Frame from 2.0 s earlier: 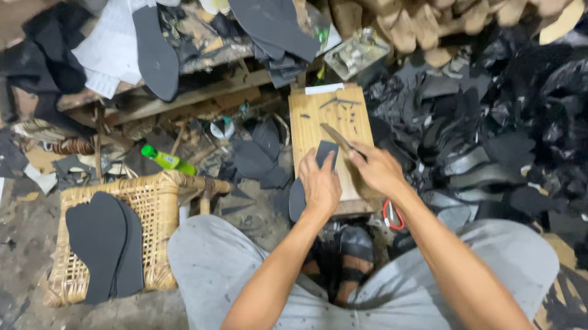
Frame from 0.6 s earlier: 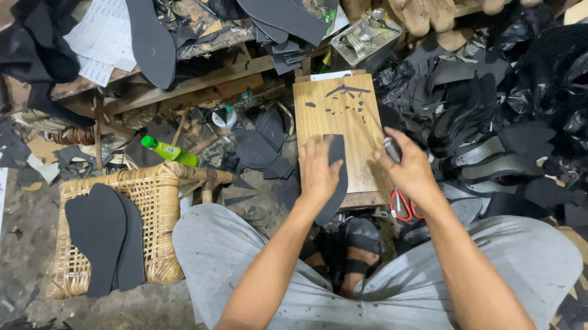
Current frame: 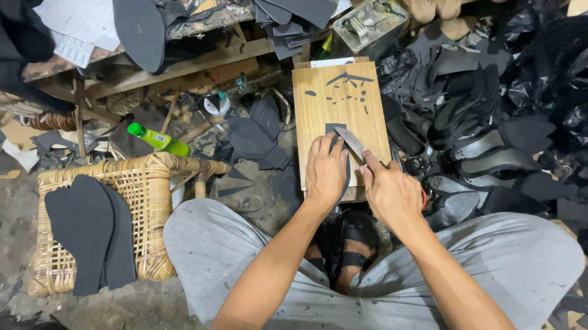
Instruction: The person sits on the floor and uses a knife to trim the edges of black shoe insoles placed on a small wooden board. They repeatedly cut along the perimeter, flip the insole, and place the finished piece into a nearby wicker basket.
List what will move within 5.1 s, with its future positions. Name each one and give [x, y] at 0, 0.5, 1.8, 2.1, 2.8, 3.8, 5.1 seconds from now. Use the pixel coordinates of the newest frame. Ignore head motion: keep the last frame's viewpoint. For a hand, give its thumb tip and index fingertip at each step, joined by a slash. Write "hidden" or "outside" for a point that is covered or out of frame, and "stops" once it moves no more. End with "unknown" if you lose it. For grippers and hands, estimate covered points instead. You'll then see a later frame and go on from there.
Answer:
knife with dark handle: [361, 152] [361, 152] [365, 151] [366, 148] [365, 149] [386, 136] [439, 123]
black shoe insole: [338, 163] [337, 163] [339, 159] [338, 156] [339, 156] [334, 179] [359, 177]
left hand: [345, 153]/[340, 139] [346, 156]/[339, 141] [346, 153]/[341, 138] [346, 153]/[341, 137] [346, 155]/[342, 138] [340, 152]/[342, 147] [368, 162]/[366, 160]
right hand: [364, 170]/[366, 152] [361, 168]/[364, 151] [367, 167]/[369, 150] [365, 162]/[369, 145] [366, 164]/[369, 148] [365, 155]/[382, 129] [402, 148]/[418, 121]

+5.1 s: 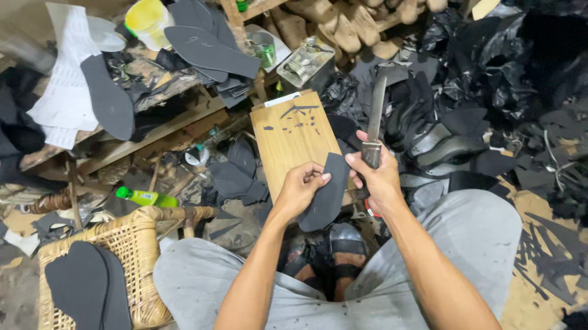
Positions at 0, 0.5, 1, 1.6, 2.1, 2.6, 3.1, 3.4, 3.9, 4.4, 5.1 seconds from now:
knife with dark handle: [374, 131] [369, 132] [360, 138] [359, 137] [348, 139] [346, 140] [343, 143] [343, 140] [354, 143] [342, 156] [334, 152]
black shoe insole: [327, 193] [326, 191] [326, 193] [308, 172] [170, 129] [111, 95] stops
black shoe insole: [78, 288] [78, 288] [78, 288] [78, 288] [78, 288] [63, 302] [79, 282] [111, 225] [301, 157] [303, 169] [307, 164]
left hand: [328, 178]/[327, 177] [325, 173]/[324, 169] [325, 165]/[326, 168] [293, 162]/[291, 160] [143, 127]/[142, 115] [103, 239]/[69, 240] [109, 266]/[53, 280] [104, 213]/[96, 210] [285, 168]/[274, 152] [304, 177]/[292, 162] [326, 178]/[303, 156]
right hand: [349, 158]/[358, 134] [343, 162]/[354, 135] [339, 167]/[348, 137] [343, 160]/[351, 138] [336, 163]/[341, 143] [337, 163]/[340, 145] [334, 165]/[341, 140] [332, 165]/[342, 139] [342, 167]/[353, 141] [334, 169]/[340, 146] [332, 167]/[337, 149]

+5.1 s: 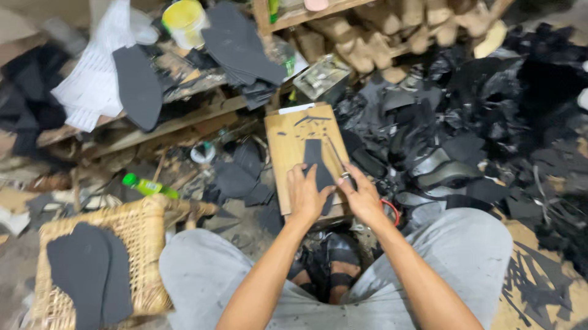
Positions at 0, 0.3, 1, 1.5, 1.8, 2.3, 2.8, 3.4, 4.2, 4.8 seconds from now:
knife with dark handle: [342, 166] [342, 169] [355, 163] [350, 166] [345, 169] [339, 175] [339, 175] [336, 173] [333, 170] [331, 168]
left hand: [333, 190]/[312, 166] [330, 184]/[311, 164] [332, 197]/[328, 166] [324, 190]/[305, 168] [328, 189]/[308, 166] [331, 183]/[309, 163] [331, 177]/[302, 156] stops
right hand: [339, 180]/[344, 164] [346, 182]/[348, 167] [357, 176]/[360, 157] [354, 182]/[355, 164] [349, 186]/[349, 167] [342, 190]/[341, 173] [343, 191]/[342, 175] [339, 190]/[339, 173] [337, 190]/[335, 171] [334, 187]/[333, 169]

